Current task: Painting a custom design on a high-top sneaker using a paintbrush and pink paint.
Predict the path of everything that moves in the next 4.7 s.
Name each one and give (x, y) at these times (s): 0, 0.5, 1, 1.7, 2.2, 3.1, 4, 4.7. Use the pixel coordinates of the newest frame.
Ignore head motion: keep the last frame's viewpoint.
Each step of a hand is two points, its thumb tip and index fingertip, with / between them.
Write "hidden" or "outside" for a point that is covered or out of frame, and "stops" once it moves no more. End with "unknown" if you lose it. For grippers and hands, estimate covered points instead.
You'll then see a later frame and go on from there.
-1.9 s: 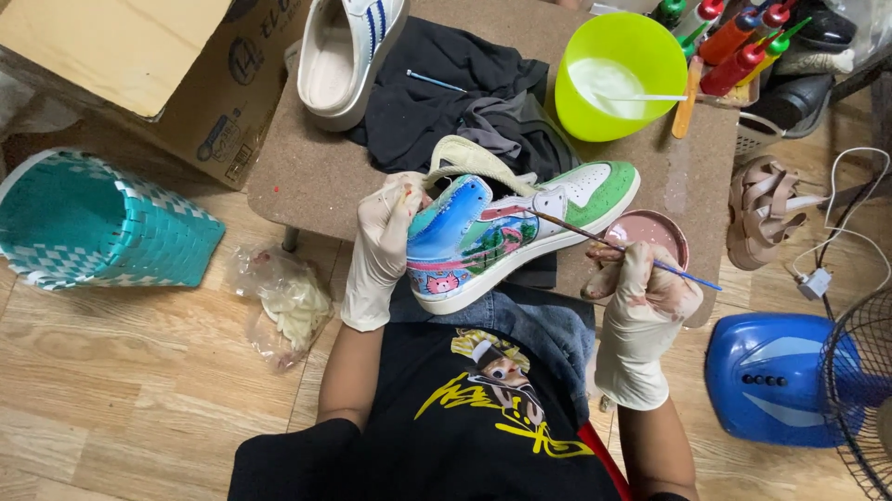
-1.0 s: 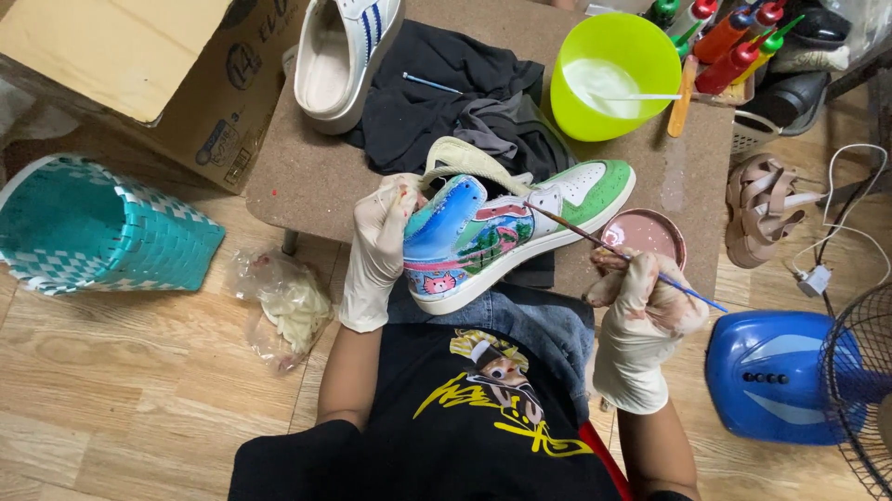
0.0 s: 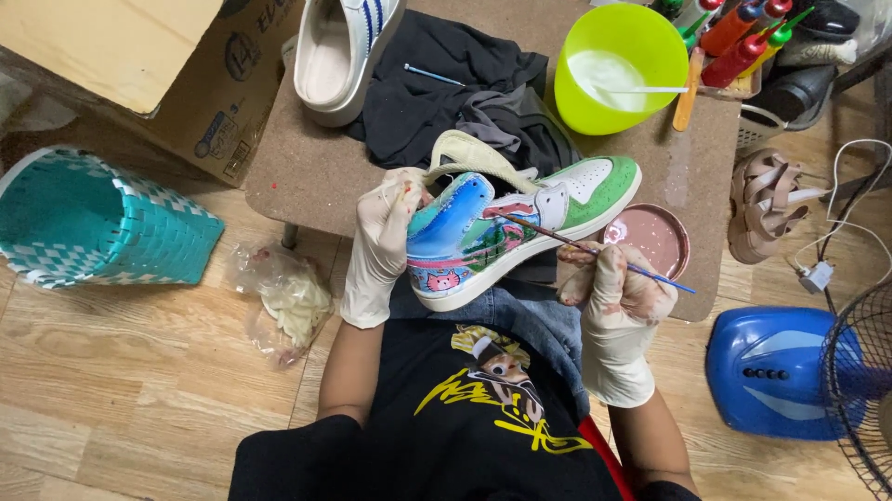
thin blue-ended paintbrush: (591, 252) (601, 251) (607, 245) (623, 244) (621, 255) (624, 263) (589, 269) (577, 265)
right hand: (605, 241)/(577, 256) (617, 243)/(583, 259) (628, 236)/(599, 252) (638, 238)/(605, 252) (637, 244)/(598, 268) (638, 252)/(603, 283) (609, 268)/(569, 263) (595, 256)/(560, 263)

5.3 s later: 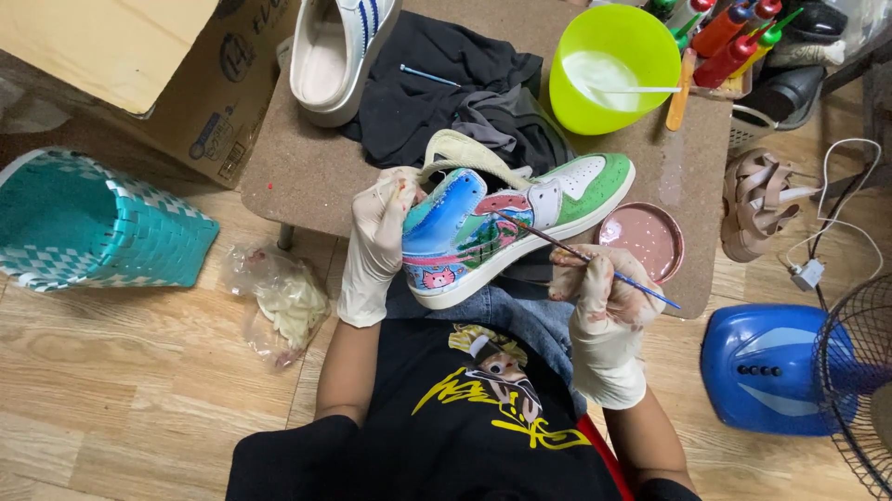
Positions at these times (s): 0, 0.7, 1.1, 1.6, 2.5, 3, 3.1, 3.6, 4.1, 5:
thin blue-ended paintbrush: (584, 257) (613, 254) (601, 261) (617, 255) (598, 278) (643, 290) (719, 278) (695, 249) (695, 251) (717, 248)
right hand: (593, 245)/(567, 252) (629, 246)/(602, 249) (613, 248)/(584, 253) (635, 248)/(605, 255) (601, 264)/(575, 266) (658, 264)/(622, 268) (726, 251)/(683, 268) (700, 245)/(677, 273) (701, 249)/(684, 276) (739, 240)/(694, 269)

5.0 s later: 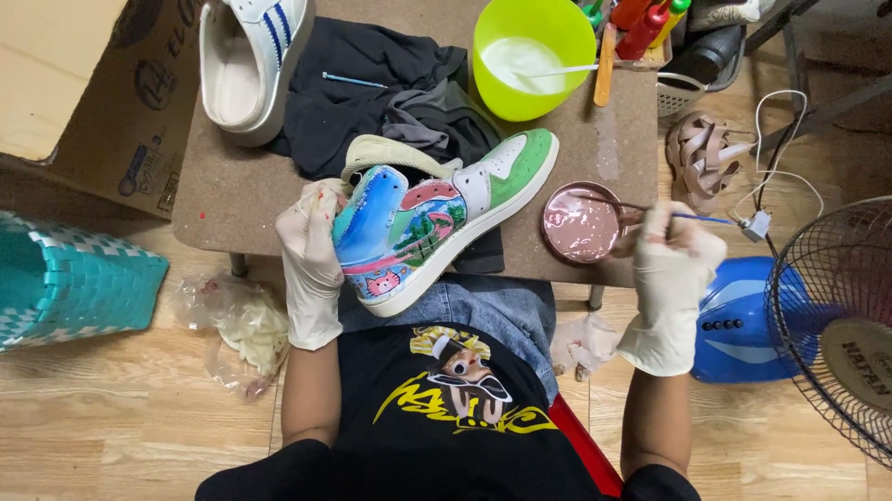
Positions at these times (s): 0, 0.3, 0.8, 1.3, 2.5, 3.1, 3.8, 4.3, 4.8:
thin blue-ended paintbrush: (651, 209) (689, 207) (682, 209) (610, 208) (514, 232) (512, 231) (524, 227) (534, 225) (545, 224)
right hand: (669, 198)/(633, 232) (704, 206)/(673, 217) (703, 208)/(671, 220) (630, 202)/(604, 217) (528, 219)/(503, 234) (520, 218)/(501, 231) (532, 217)/(510, 230) (546, 215)/(524, 229) (553, 213)/(531, 231)

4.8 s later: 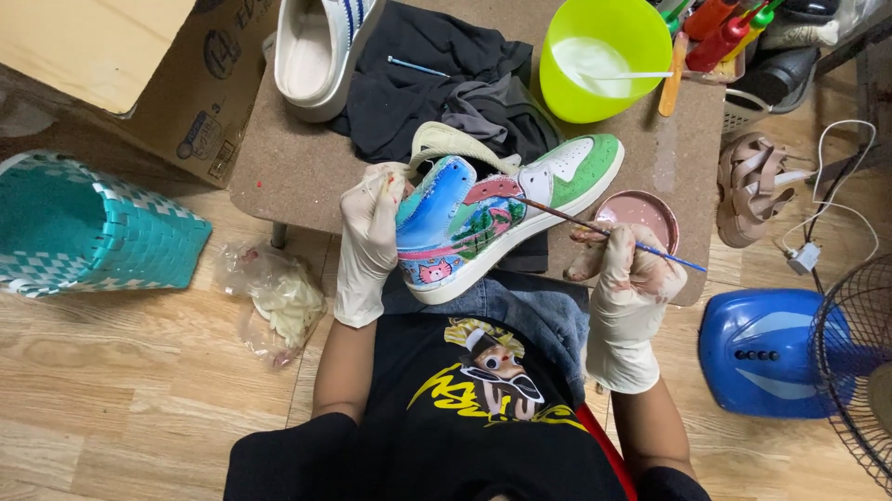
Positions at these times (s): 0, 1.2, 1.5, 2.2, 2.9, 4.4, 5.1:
thin blue-ended paintbrush: (606, 234) (605, 221) (606, 218) (627, 238) (580, 245) (601, 243) (589, 247)
right hand: (617, 223)/(590, 239) (637, 207)/(600, 243) (638, 208)/(604, 240) (651, 231)/(610, 250) (605, 242)/(570, 253) (621, 239)/(593, 243) (608, 243)/(582, 239)

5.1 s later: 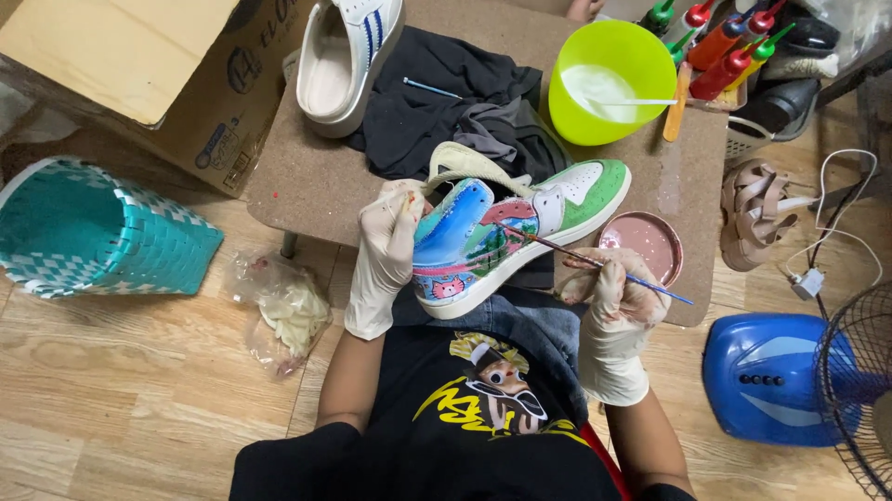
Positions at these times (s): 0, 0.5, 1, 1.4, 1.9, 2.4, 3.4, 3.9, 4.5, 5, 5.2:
thin blue-ended paintbrush: (595, 264) (594, 273) (598, 272) (593, 267) (590, 266) (590, 265) (624, 270) (628, 261) (609, 253) (625, 250) (620, 261)
right hand: (614, 261)/(588, 256) (613, 268)/(587, 260) (609, 263)/(588, 260) (610, 265)/(590, 258) (606, 257)/(580, 259) (611, 264)/(582, 256) (645, 267)/(610, 273) (650, 258)/(616, 259) (638, 243)/(601, 268) (649, 244)/(613, 261) (643, 240)/(596, 274)

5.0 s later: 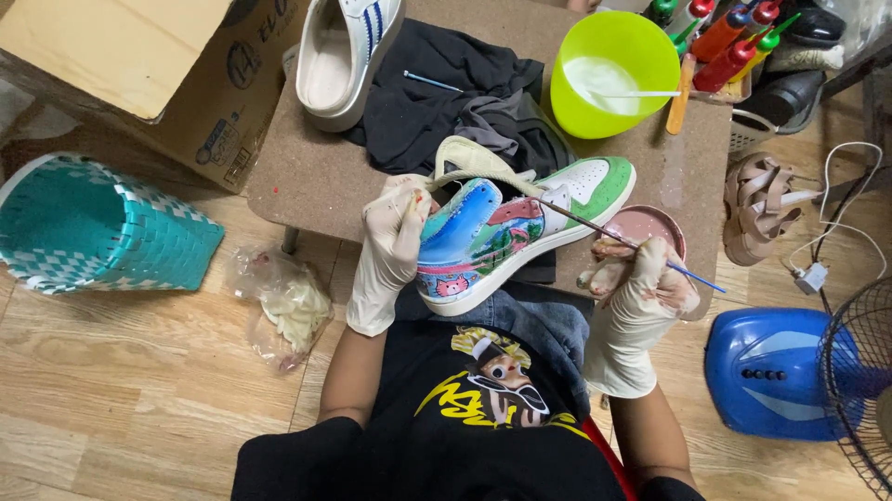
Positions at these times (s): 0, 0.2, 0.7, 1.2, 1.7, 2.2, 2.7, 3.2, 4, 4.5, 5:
thin blue-ended paintbrush: (627, 244) (623, 255) (629, 256) (624, 257) (620, 262) (602, 263) (611, 268) (603, 270) (617, 255) (630, 250) (694, 251)
right hand: (652, 237)/(615, 255) (645, 233)/(599, 267) (656, 245)/(612, 261) (650, 247)/(613, 258) (637, 245)/(601, 262) (620, 250)/(587, 256) (621, 256)/(585, 256) (608, 257)/(582, 256) (631, 244)/(600, 252) (651, 248)/(623, 253) (695, 249)/(676, 280)

